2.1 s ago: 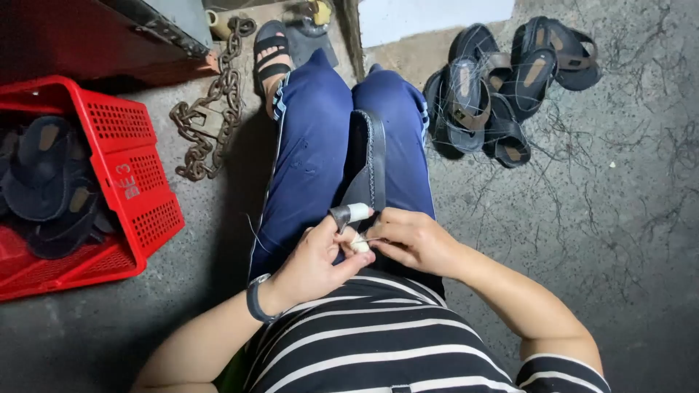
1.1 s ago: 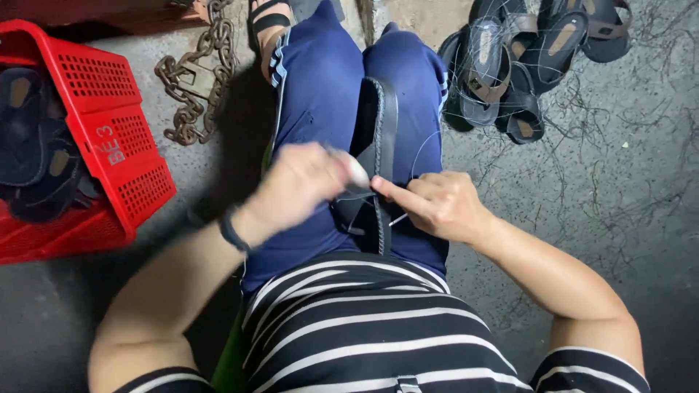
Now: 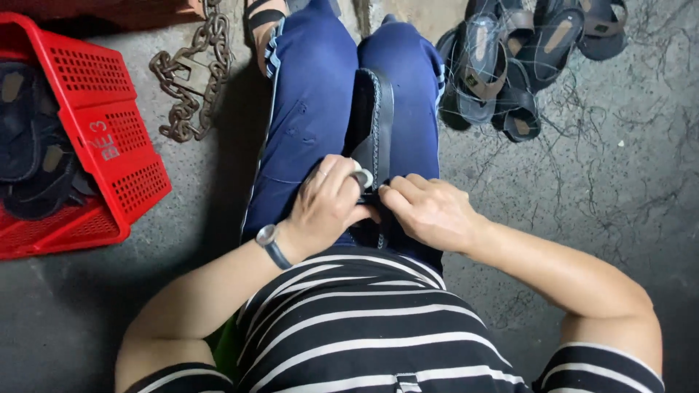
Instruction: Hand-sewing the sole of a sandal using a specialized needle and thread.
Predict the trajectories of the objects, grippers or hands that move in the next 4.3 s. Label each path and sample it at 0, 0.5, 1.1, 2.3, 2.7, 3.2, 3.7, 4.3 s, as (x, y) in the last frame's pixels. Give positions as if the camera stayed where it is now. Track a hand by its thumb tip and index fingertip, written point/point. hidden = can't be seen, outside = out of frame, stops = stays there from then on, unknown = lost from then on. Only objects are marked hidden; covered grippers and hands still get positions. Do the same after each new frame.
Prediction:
sewing awl with hooked needle: (382, 198) (380, 198) (394, 217) (638, 168) (398, 212) (410, 229) (393, 195) (387, 192)
thin pale sewing thread: (370, 196) (367, 199) (381, 218) (334, 185) (370, 207) (369, 200) (359, 195) hidden
left hand: (378, 209)/(354, 189) (355, 202)/(346, 197) (373, 218)/(354, 215) (189, 104)/(155, 78) (371, 226)/(376, 239) (348, 175)/(331, 183) (360, 184)/(343, 179) (375, 192)/(355, 200)
right hand: (392, 199)/(385, 193) (393, 202)/(390, 196) (394, 220)/(388, 212) (675, 134)/(652, 112) (390, 188)/(371, 173) (406, 244)/(395, 208) (413, 197)/(387, 181) (393, 194)/(394, 191)

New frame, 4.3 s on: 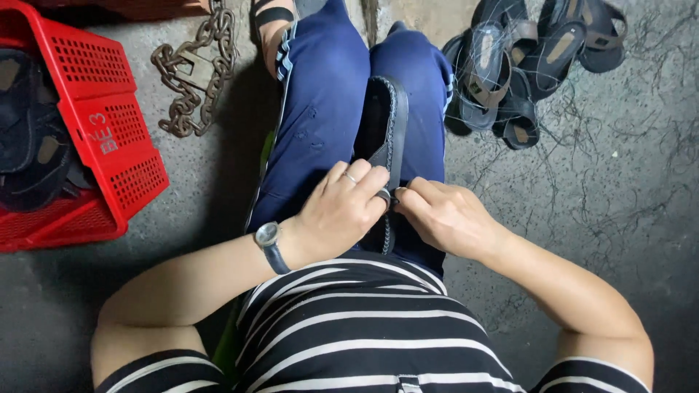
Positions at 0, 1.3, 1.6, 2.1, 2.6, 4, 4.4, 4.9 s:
sewing awl with hooked needle: (398, 200) (415, 238) (407, 230) (391, 210) hidden (412, 199) (413, 207) (395, 196)
thin pale sewing thread: hidden (364, 206) (376, 215) (385, 212) (367, 196) (363, 178) (331, 178) (375, 197)
left hand: (386, 199)/(366, 207) (342, 221)/(329, 216) (378, 253)/(364, 235) (389, 244)/(389, 219) (244, 146)/(212, 89) (366, 143)/(335, 170) (202, 151)/(176, 129) (376, 173)/(363, 177)
right hand: (403, 202)/(404, 199) (406, 237)/(392, 240) (398, 226)/(391, 225) (387, 212)/(391, 213) unknown

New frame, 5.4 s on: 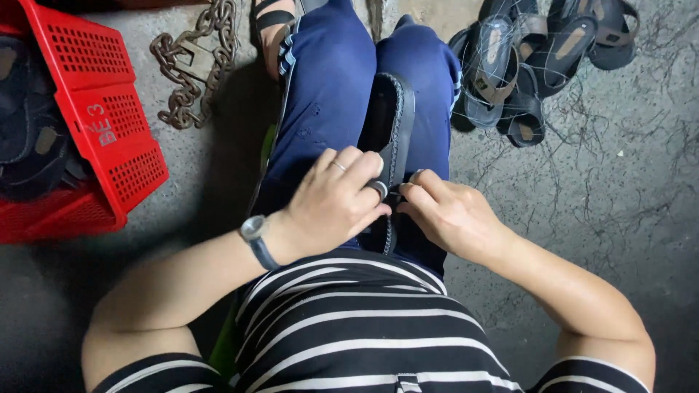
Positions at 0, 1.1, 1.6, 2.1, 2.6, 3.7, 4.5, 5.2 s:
sewing awl with hooked needle: (400, 198) (446, 209) (410, 215) (421, 227) (426, 212) (452, 196) (444, 229) (407, 195)
thin pale sewing thread: hidden (414, 207) (372, 216) (378, 217) (379, 216) (381, 194) (379, 194) hidden
left hand: (389, 198)/(363, 202) (398, 211)/(378, 210) (361, 247)/(350, 230) (375, 245)/(360, 226) (373, 251)/(365, 232) (347, 184)/(328, 179) (328, 172)/(305, 160) (388, 213)/(385, 172)
right hand: (405, 203)/(409, 196) (472, 227)/(446, 194) (401, 215)/(400, 208) (401, 227)/(399, 225) (403, 214)/(406, 208) (436, 191)/(452, 150) (430, 241)/(423, 203) (425, 201)/(402, 180)

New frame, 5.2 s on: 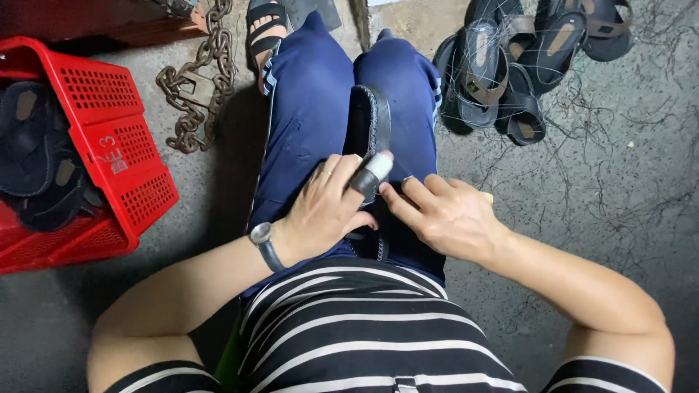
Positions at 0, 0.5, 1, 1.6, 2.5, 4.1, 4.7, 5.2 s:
black flip-flop sandal with stitched edge: (371, 172) (370, 173) (370, 175) (371, 175) (371, 176) (369, 184) (366, 176) (380, 201)
sewing awl with hooked needle: (391, 200) (383, 202) (375, 202) (377, 207) (402, 203) hidden (397, 206) (387, 254)
thin pale sewing thread: hidden hidden hidden (366, 224) (365, 215) (399, 219) (349, 182) (388, 281)
left hand: (375, 219)/(366, 179) (361, 213)/(350, 189) (355, 195)/(340, 190) (364, 238)/(353, 239) (379, 213)/(362, 182) (250, 187)/(212, 163) (326, 121)/(331, 157) (390, 259)/(386, 205)
right hand: (409, 205)/(385, 186) (400, 202)/(388, 191) (395, 197)/(362, 185) (393, 197)/(361, 182) (421, 198)/(382, 186) (612, 132)/(611, 128) (395, 190)/(377, 174) (387, 243)/(381, 240)

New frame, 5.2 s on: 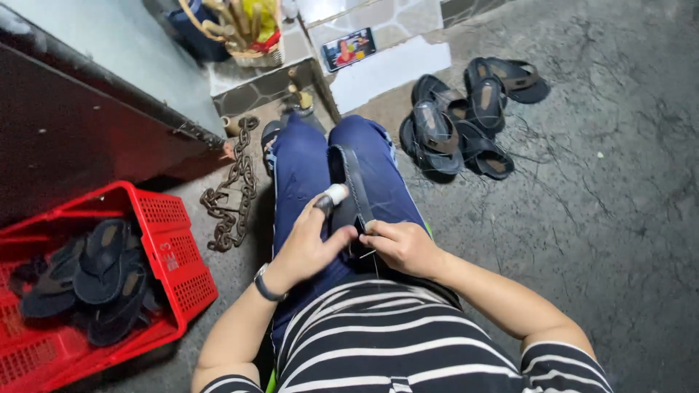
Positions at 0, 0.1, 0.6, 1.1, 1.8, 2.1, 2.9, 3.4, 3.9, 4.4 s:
black flip-flop sandal with stitched edge: (349, 204) (350, 214) (341, 223) (343, 213) (341, 204) (340, 202) (341, 205) (340, 202) (344, 197) (340, 203)
sewing awl with hooked needle: (374, 252) (375, 263) (355, 275) (374, 254) (361, 215) (364, 216) hidden hidden hidden hidden
thin pale sewing thread: (375, 265) (376, 282) (359, 226) (327, 214) hidden hidden hidden hidden hidden (372, 204)
left hand: (364, 237)/(350, 200) (361, 237)/(344, 202) (347, 240)/(328, 203) (297, 210)/(283, 200) (349, 235)/(329, 197) (358, 229)/(335, 200) (349, 230)/(324, 218) (340, 217)/(336, 205) (339, 215)/(335, 221) (330, 227)/(332, 233)
right hand: (369, 242)/(366, 243) (370, 250)/(369, 252) (355, 263)/(359, 269) (361, 266)/(364, 237) (373, 213)/(357, 210) (378, 220)/(356, 207) (366, 215)/(368, 212) (365, 214)/(357, 203) (400, 211)/(373, 200) (420, 221)/(387, 210)

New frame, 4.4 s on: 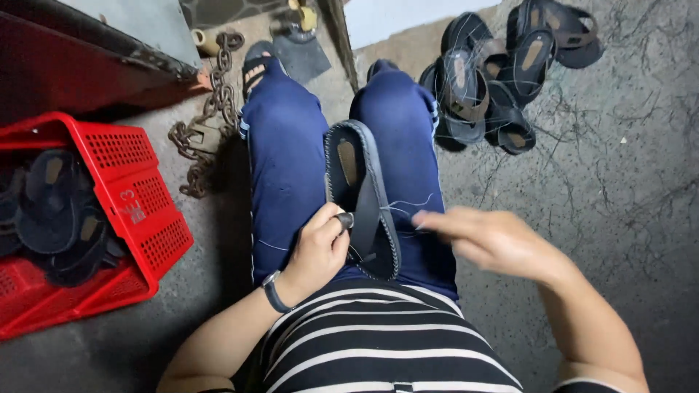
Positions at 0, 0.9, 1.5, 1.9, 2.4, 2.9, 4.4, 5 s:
sewing awl with hooked needle: hidden (429, 236) (416, 205) (401, 241) (429, 216) (393, 214) (393, 208) (415, 237)
thin pale sewing thread: (402, 205) (331, 199) (335, 212) (331, 217) (340, 210) (321, 190) hidden (394, 217)
left hand: (345, 224)/(346, 232) (272, 197)/(267, 200) (295, 208)/(290, 212) (295, 219)/(287, 220) (328, 213)/(309, 217) (285, 161)/(297, 176) (359, 213)/(356, 206) (327, 223)/(327, 233)
right hand: (457, 239)/(418, 217) (406, 235)/(404, 232) (424, 205)/(431, 207) (411, 249)/(400, 223) (418, 217)/(417, 184) (395, 214)/(375, 192) (401, 210)/(392, 199) (399, 240)/(394, 241)

